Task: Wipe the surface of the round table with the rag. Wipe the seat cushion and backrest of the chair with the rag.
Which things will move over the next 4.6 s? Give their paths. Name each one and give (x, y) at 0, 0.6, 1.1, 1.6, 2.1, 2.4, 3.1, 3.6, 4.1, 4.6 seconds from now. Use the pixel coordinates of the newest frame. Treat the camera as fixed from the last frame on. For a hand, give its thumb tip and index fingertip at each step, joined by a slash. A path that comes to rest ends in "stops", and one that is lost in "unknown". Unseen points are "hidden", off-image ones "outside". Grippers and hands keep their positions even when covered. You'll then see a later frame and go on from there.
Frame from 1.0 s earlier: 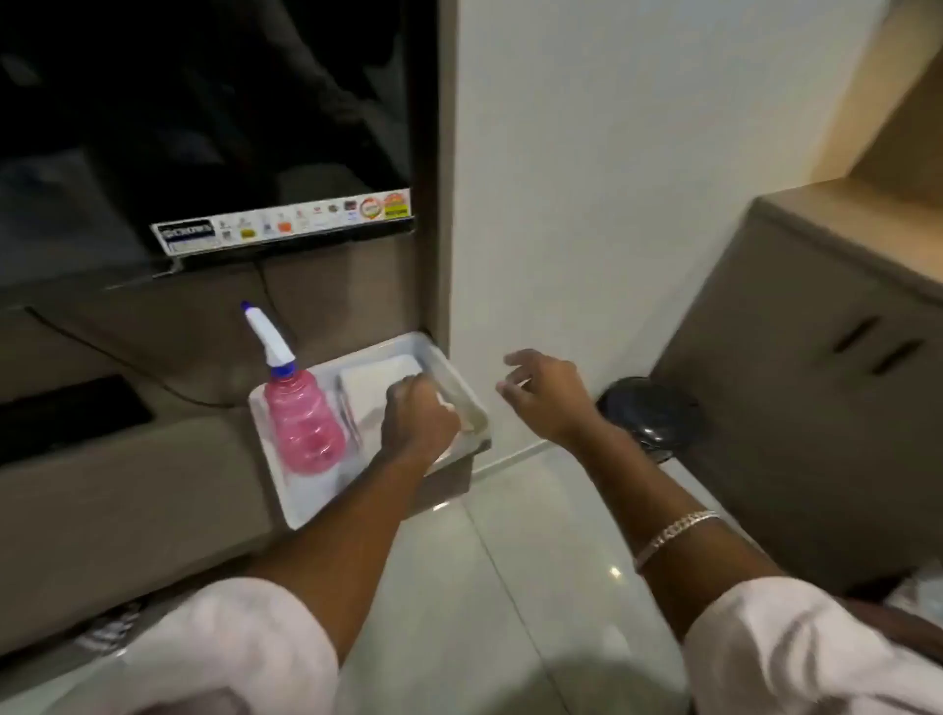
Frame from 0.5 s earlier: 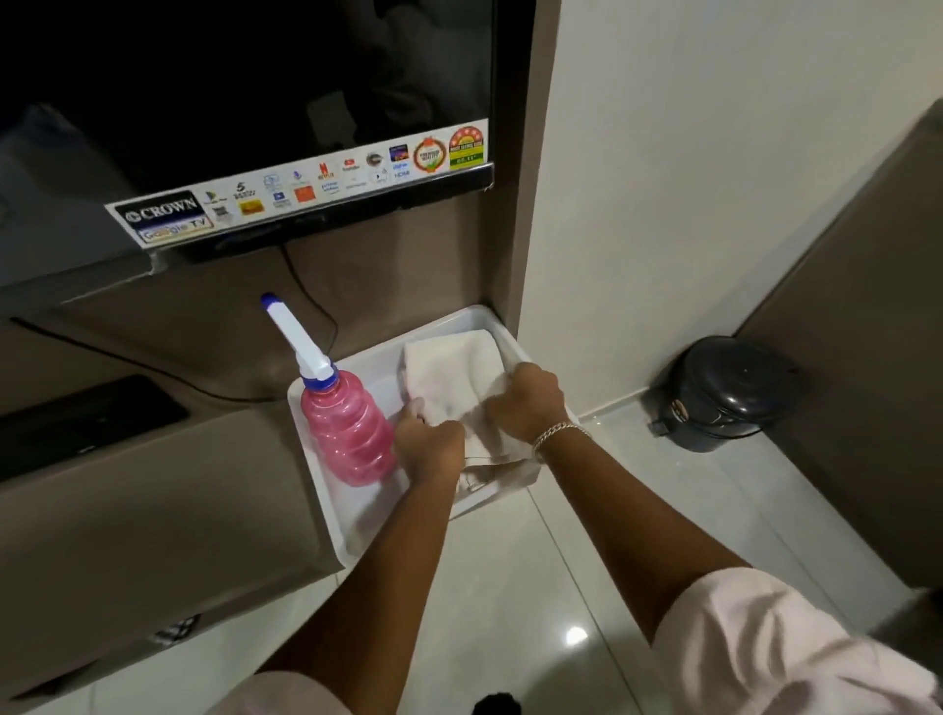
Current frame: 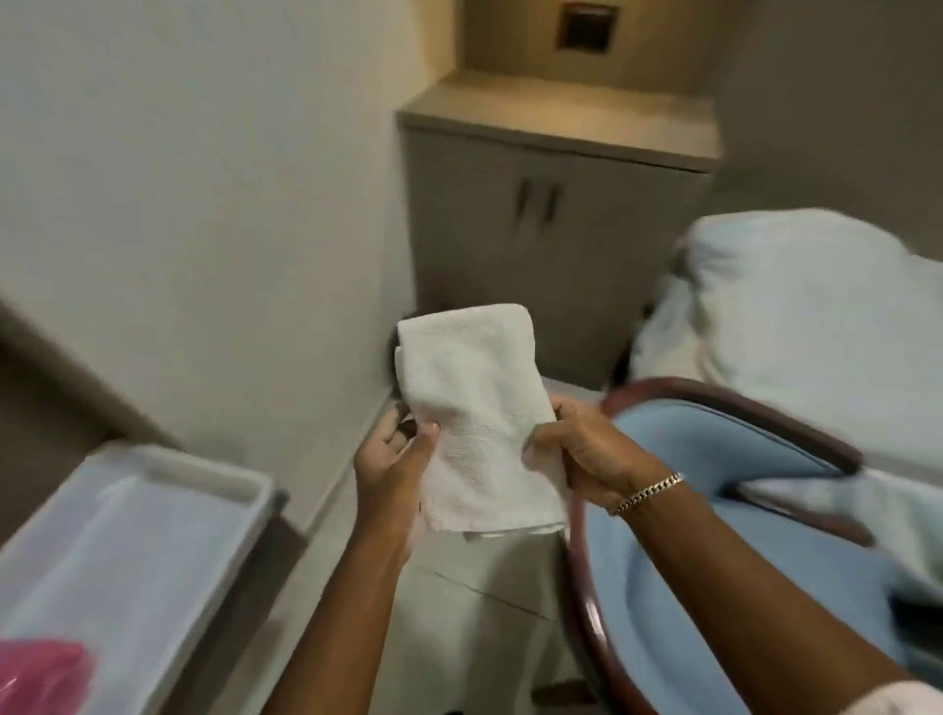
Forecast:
white folded rag: (476, 420) outside outside outside outside outside outside (819, 654) (789, 584) outside
left hand: (439, 425)/(428, 403) outside (860, 599)/(835, 552) (858, 597)/(839, 551) outside outside outside/(875, 676) outside/(758, 705) outside/(760, 709) (615, 568)/(568, 506)
right hand: (530, 457)/(502, 431) outside outside outside outside outside outside (779, 642)/(761, 601) (751, 593)/(740, 552) outside/(657, 655)

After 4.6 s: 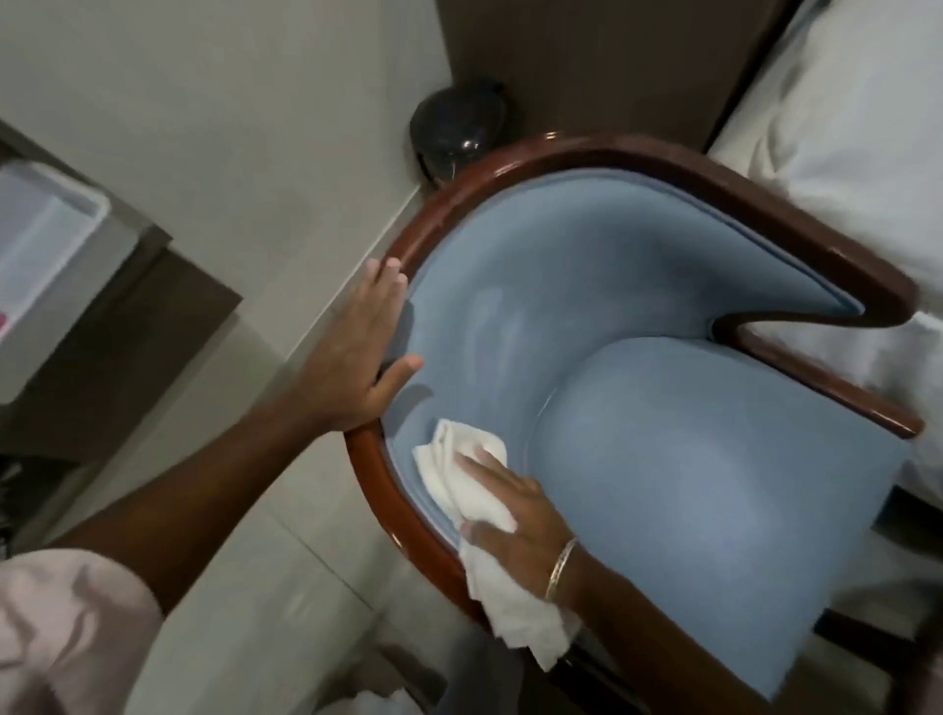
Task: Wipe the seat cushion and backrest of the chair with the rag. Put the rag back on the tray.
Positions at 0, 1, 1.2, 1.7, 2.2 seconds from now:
white folded rag: (486, 534) (524, 299) (519, 398) (43, 219) (7, 245)
left hand: (418, 360)/(398, 287) (439, 292)/(437, 231) (440, 291)/(435, 227) outside/(56, 155) outside
right hand: (458, 522)/(456, 458) (517, 280)/(552, 262) (514, 373)/(539, 356) (6, 141)/(1, 113) (11, 194)/outside

